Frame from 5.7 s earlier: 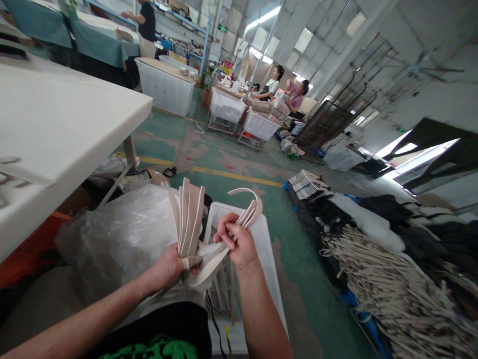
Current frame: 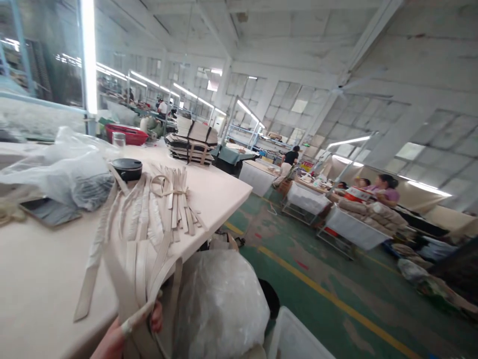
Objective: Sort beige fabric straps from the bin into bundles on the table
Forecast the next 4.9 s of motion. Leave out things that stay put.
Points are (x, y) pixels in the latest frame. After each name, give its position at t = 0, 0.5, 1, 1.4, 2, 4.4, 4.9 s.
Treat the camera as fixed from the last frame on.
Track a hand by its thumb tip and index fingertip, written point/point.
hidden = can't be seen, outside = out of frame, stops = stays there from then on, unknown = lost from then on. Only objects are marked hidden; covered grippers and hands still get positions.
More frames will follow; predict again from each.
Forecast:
bundle of beige fabric straps: hidden (153, 308) (183, 308) (193, 307) (199, 310) hidden hidden

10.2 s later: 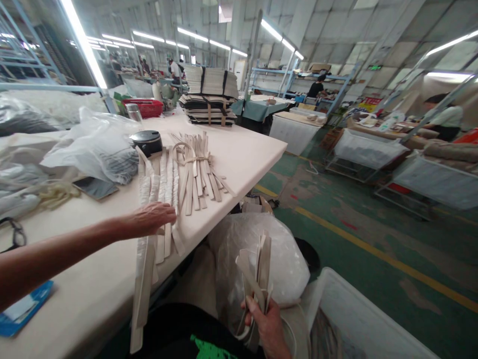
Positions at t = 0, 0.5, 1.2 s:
bunch of plastic-sleeved beige straps: (157, 197) (156, 208) hidden
left hand: (164, 233)/(169, 229) (164, 236)/(162, 246) unknown

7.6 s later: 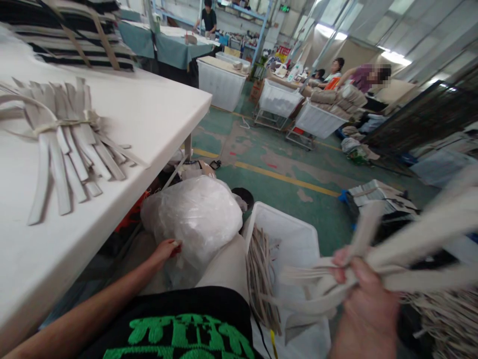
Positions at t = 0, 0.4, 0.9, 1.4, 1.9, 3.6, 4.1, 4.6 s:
bundle of beige fabric straps: (366, 267) (215, 251) (195, 233) (222, 211) (224, 207) (219, 250) (218, 238) (217, 227)
translucent plastic strip: hidden (162, 245) (181, 261) (189, 248) (191, 251) hidden hidden hidden
left hand: (187, 238)/(182, 246) (164, 260)/(160, 270) (186, 264)/(188, 261) (179, 269)/(179, 270) (181, 297)/(181, 304) unknown
right hand: (347, 253)/(347, 261) (202, 258)/(201, 262) (182, 244)/(184, 244) (211, 212)/(212, 213) (212, 205)/(214, 206) (206, 264)/(204, 252) unknown

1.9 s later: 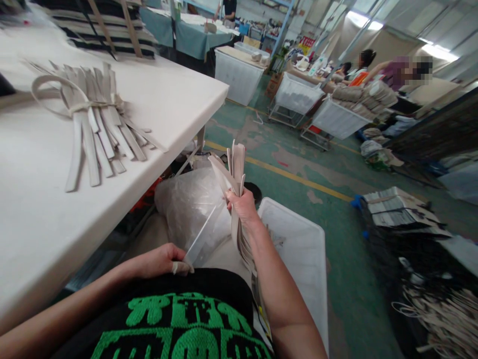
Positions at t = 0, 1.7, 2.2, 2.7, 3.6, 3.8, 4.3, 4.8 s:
bundle of beige fabric straps: (237, 194) (228, 235) (228, 224) (227, 213) (224, 231) (230, 235) (227, 229) (226, 225)
translucent plastic strip: (203, 231) hidden hidden hidden (190, 197) (188, 197) (195, 197) (199, 198)
right hand: (225, 192)/(226, 193) (215, 246)/(213, 236) unknown

